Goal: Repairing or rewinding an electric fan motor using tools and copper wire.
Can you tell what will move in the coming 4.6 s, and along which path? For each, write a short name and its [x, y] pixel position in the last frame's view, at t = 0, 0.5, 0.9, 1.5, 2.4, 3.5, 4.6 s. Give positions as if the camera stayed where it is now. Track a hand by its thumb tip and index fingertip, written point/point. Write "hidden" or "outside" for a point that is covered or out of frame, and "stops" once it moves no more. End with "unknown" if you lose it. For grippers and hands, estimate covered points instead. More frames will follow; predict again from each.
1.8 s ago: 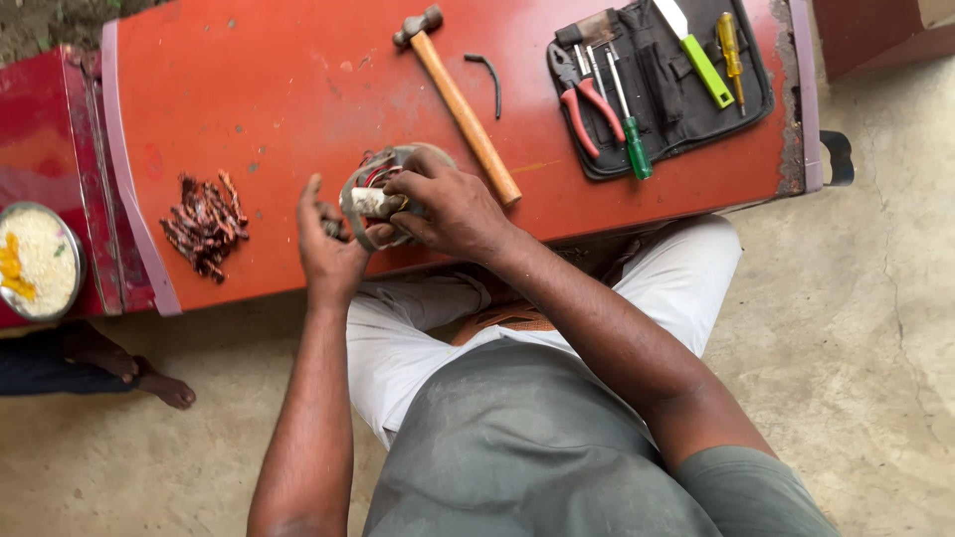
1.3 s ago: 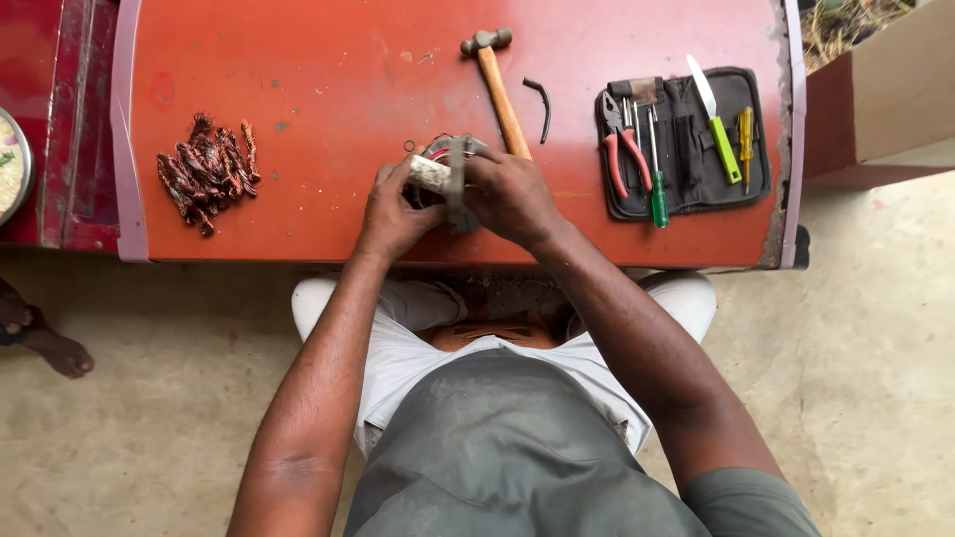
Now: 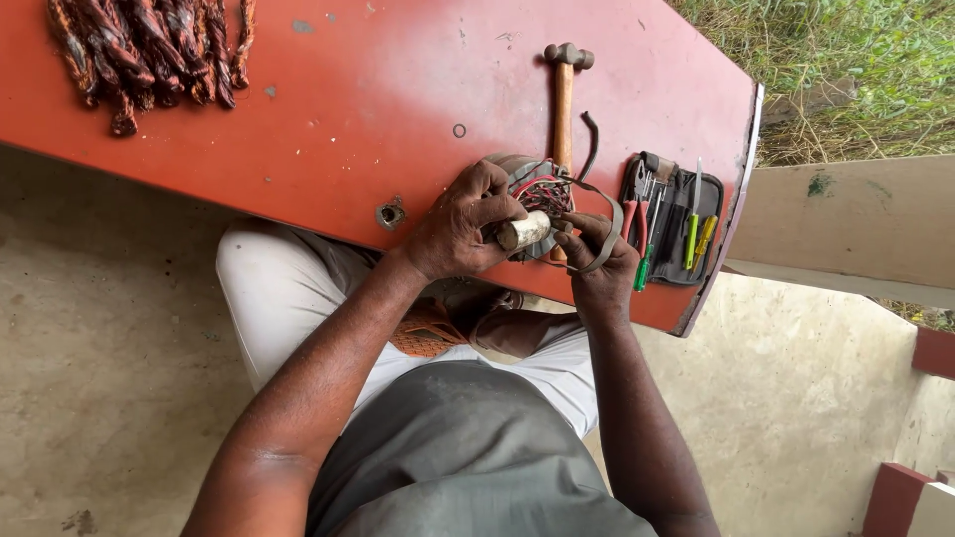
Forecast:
grey fan motor with metal bracket: [530, 201] [527, 191] [523, 194] [567, 216] [587, 222] [538, 237] [553, 256]
bundle of red and white wires: [543, 194] [545, 189] [538, 187] [608, 217] [655, 214] [572, 235] [574, 264]
white cylindrical capacitor: [524, 231] [517, 221] [503, 221] [522, 236] [565, 193] [503, 240] hidden
left hand: [522, 241]/[521, 222] [513, 231]/[516, 178] [502, 241]/[507, 179] [580, 273]/[554, 217] [632, 123]/[597, 158] [528, 206]/[526, 192] [527, 282]/[536, 222]
right hand: [560, 235]/[566, 219] [564, 234]/[568, 217] [565, 240]/[576, 216] [553, 237]/[575, 203] [583, 241]/[571, 216] [547, 269]/[588, 225] [570, 260]/[576, 238]

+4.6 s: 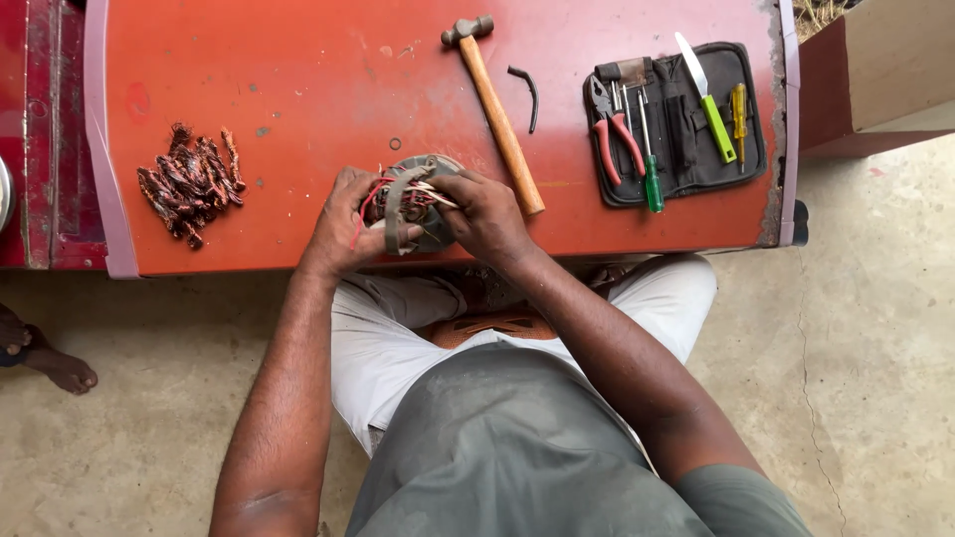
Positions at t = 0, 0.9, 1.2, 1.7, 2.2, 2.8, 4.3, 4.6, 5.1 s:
grey fan motor with metal bracket: [424, 201] [415, 191] [409, 185] [416, 186] [417, 185] [419, 189] [418, 183] [429, 186] [435, 187]
bundle of red and white wires: [400, 197] [347, 115] stops
white cylindrical capacitor: hidden [405, 219] [396, 221] [403, 217] [393, 217] [309, 149] [326, 118] stops
left hand: [415, 234]/[397, 179] [328, 103]/[336, 106] [376, 157]/[313, 121] [408, 240]/[398, 200] [406, 235]/[390, 199] [305, 161]/[305, 144] [363, 131]/[343, 100] [414, 150]/[410, 130] [418, 135]/[407, 135]

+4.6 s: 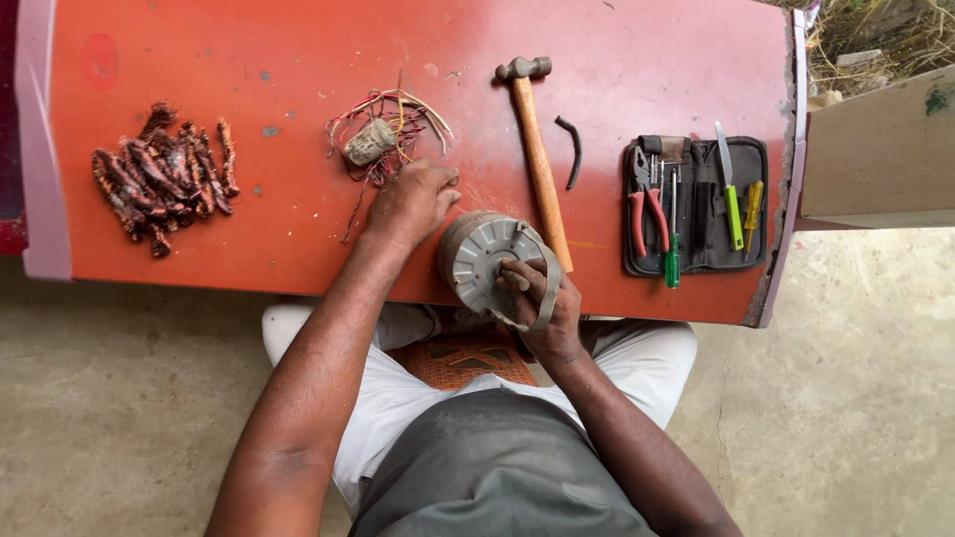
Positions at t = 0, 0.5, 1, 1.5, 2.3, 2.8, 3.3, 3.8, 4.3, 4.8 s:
grey fan motor with metal bracket: [491, 261] [497, 264] [480, 251] [471, 237] [467, 256] [475, 250] [475, 259] [469, 253] stops
left hand: [458, 202]/[456, 179] [462, 184]/[449, 181] [416, 209]/[409, 213] [417, 200]/[412, 208] [494, 176]/[474, 175] [509, 153]/[491, 147] [518, 179]/[504, 170] [515, 171]/[501, 158] stops
right hand: [503, 280]/[505, 264] [510, 279]/[509, 264] [488, 255]/[485, 242] [491, 287]/[526, 209] [476, 262]/[454, 273] [530, 268]/[524, 258] [531, 233]/[534, 231] [536, 240]/[539, 233] [546, 242]/[538, 219] [526, 237]/[534, 229]

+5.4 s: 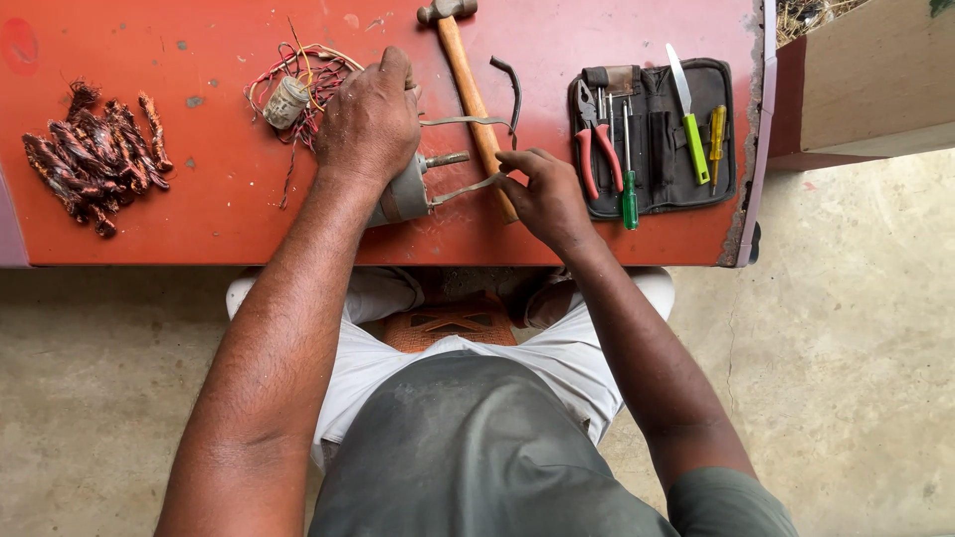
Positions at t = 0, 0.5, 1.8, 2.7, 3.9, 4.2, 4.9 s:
small grey metal bushing: hidden hidden hidden hidden hidden [396, 98] [483, 167]
left hand: [418, 89]/[400, 77] [418, 92]/[397, 83] [415, 92]/[396, 82] [414, 95]/[392, 81] [389, 60]/[377, 72] [391, 68]/[384, 76] [398, 129]/[399, 116]
right hand: [495, 182]/[497, 153] [466, 167]/[470, 163] [464, 174]/[467, 161] [465, 141]/[456, 171] [378, 118]/[393, 75] [391, 110]/[395, 89] [479, 180]/[486, 155]

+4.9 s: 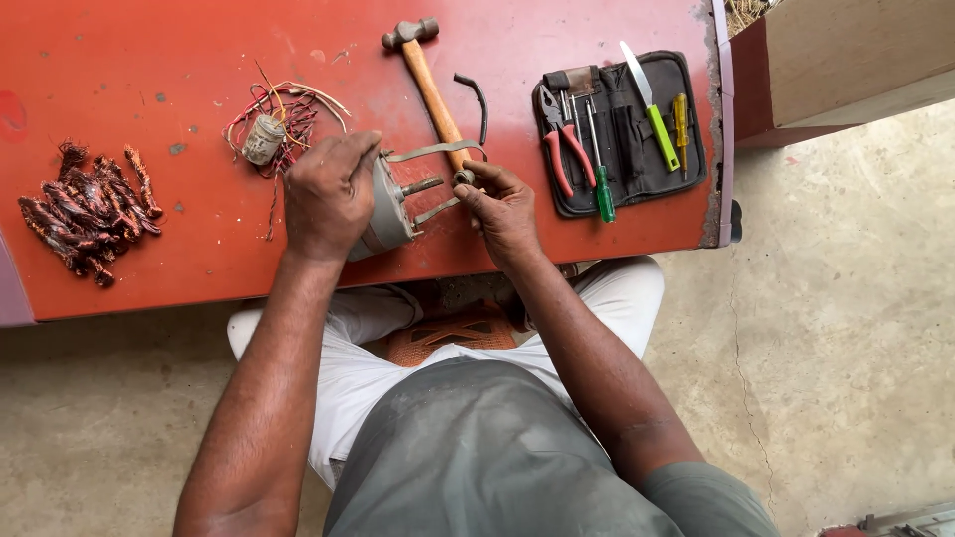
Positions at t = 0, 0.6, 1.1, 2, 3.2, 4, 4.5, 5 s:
small grey metal bushing: [463, 178] [467, 180] [465, 187] [453, 183] [439, 176] [441, 172] [443, 175] [426, 268]
left hand: [373, 149]/[373, 136] [372, 155]/[369, 144] [368, 153]/[367, 142] [367, 154]/[368, 139] [366, 151]/[368, 135] [368, 143]/[355, 124] [368, 139]/[363, 131] [369, 140]/[364, 134]
right hand: [460, 190]/[465, 165] [452, 193]/[463, 168] [457, 198]/[465, 170] [456, 186]/[464, 163] [467, 172]/[457, 162] [465, 170]/[456, 159] [460, 187]/[467, 165] [455, 189]/[455, 172]

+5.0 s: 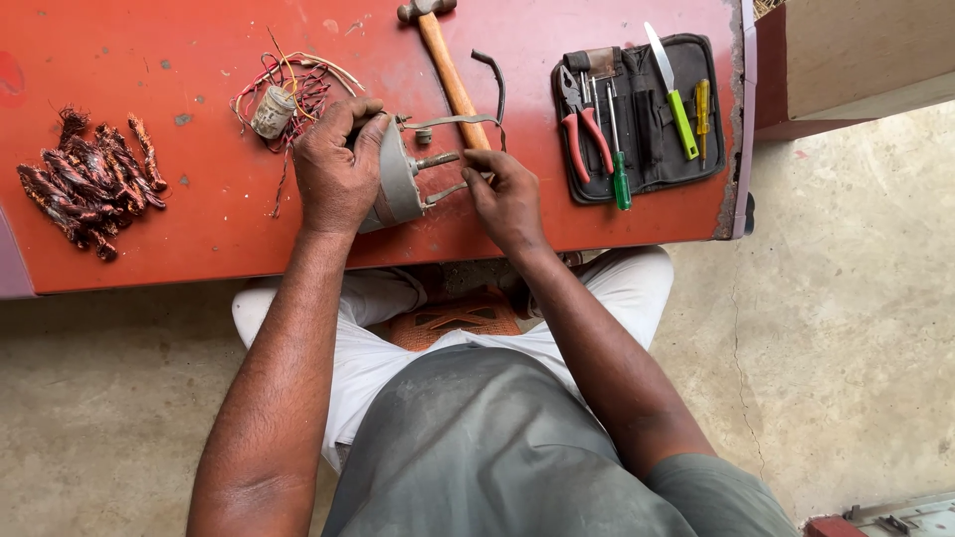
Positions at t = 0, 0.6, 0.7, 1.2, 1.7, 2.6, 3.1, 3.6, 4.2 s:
grey fan motor with metal bracket: [385, 175] [387, 180] [388, 177] [382, 171] [377, 157] stops
left hand: [382, 117]/[377, 110] [386, 117]/[386, 108] [382, 119]/[388, 109] [402, 170]/[389, 144] [414, 218]/[399, 164] [397, 208]/[385, 152] stops
right hand: [466, 171]/[467, 153] [397, 128]/[393, 118] [425, 113]/[421, 110] [472, 162]/[472, 160] [479, 155]/[478, 151] [466, 155]/[464, 141] [462, 153]/[461, 135] [454, 162]/[462, 120] [487, 230]/[482, 205]

